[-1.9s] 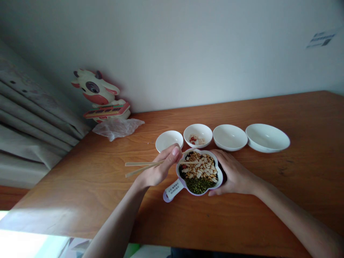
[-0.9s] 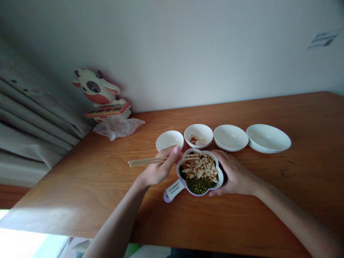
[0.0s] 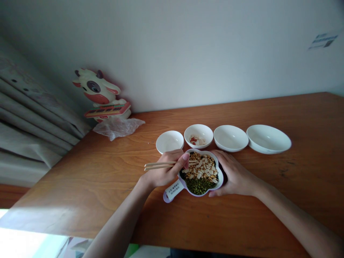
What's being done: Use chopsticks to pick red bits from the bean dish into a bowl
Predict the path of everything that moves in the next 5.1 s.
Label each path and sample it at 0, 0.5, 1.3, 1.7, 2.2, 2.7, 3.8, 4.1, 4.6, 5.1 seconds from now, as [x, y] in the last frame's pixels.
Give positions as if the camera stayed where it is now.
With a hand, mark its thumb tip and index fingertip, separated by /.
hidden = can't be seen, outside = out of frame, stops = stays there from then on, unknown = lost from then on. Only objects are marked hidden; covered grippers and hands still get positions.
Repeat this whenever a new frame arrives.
pair of wooden chopsticks: [170, 164] [170, 169] [161, 157] [163, 157] [168, 161] [170, 161] [169, 155] [165, 161] [171, 161] [170, 160]
left hand: [188, 155]/[186, 169] [191, 160]/[185, 172] [176, 141]/[180, 155] [179, 142]/[181, 158] [186, 151]/[183, 169] [188, 151]/[185, 168] [181, 141]/[183, 153] [181, 147]/[182, 162] [188, 151]/[186, 167] [186, 148]/[187, 166]

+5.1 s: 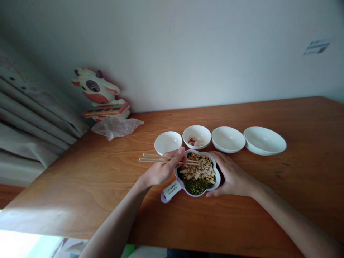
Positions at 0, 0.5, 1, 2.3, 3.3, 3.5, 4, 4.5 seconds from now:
pair of wooden chopsticks: [168, 160] [171, 163] [170, 165] [163, 162] [165, 164] [166, 165] [168, 172] [166, 179]
left hand: [184, 149]/[185, 166] [187, 153]/[187, 168] [187, 154]/[185, 170] [181, 150]/[178, 165] [183, 152]/[179, 167] [183, 152]/[180, 167] [189, 159]/[183, 171] [190, 166]/[184, 176]

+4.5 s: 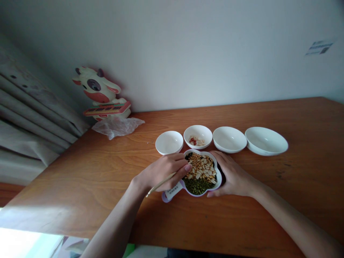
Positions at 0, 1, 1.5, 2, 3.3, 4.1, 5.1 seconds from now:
pair of wooden chopsticks: [168, 178] [166, 167] [168, 166] [167, 172] [168, 166] stops
left hand: [191, 166]/[185, 176] [187, 157]/[180, 171] [187, 155]/[182, 169] [190, 161]/[182, 173] [188, 155]/[183, 170] stops

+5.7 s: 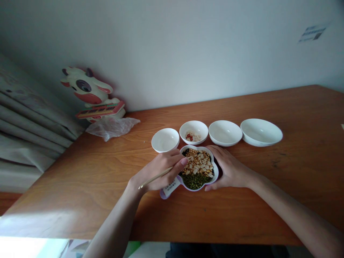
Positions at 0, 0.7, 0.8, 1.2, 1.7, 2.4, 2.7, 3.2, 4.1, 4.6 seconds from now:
pair of wooden chopsticks: [163, 174] [162, 154] [160, 154] [163, 174] [160, 169] [165, 169] [165, 168] [161, 170] [154, 162] [153, 161]
left hand: [187, 160]/[180, 172] [180, 143]/[178, 162] [179, 142]/[178, 161] [188, 160]/[182, 173] [182, 154]/[178, 169] [186, 154]/[181, 168] [186, 153]/[182, 167] [180, 152]/[181, 165] [174, 153]/[170, 169] [172, 153]/[169, 169]

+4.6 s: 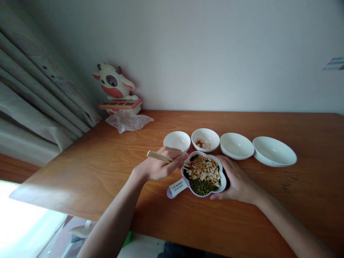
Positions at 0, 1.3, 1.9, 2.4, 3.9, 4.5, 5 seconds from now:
pair of wooden chopsticks: [167, 160] [175, 165] [177, 167] [173, 165] [178, 168] stops
left hand: [186, 155]/[179, 170] [195, 155]/[189, 169] [197, 158]/[192, 170] [194, 154]/[190, 167] [197, 157]/[192, 169] stops

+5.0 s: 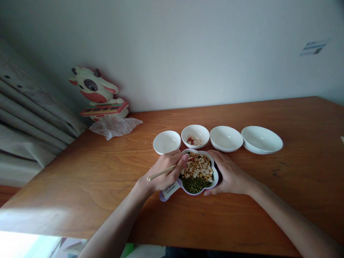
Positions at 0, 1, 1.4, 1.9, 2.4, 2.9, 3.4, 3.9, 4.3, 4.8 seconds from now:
pair of wooden chopsticks: [168, 170] [166, 167] [168, 170] [168, 173] [168, 172] [167, 170] [165, 167] [169, 168] [169, 171] [172, 182]
left hand: [188, 156]/[184, 169] [186, 154]/[181, 169] [190, 157]/[184, 170] [191, 160]/[183, 172] [191, 160]/[184, 172] [187, 158]/[183, 170] [185, 155]/[183, 171] [189, 156]/[187, 171] [191, 159]/[185, 173] [194, 169]/[189, 177]

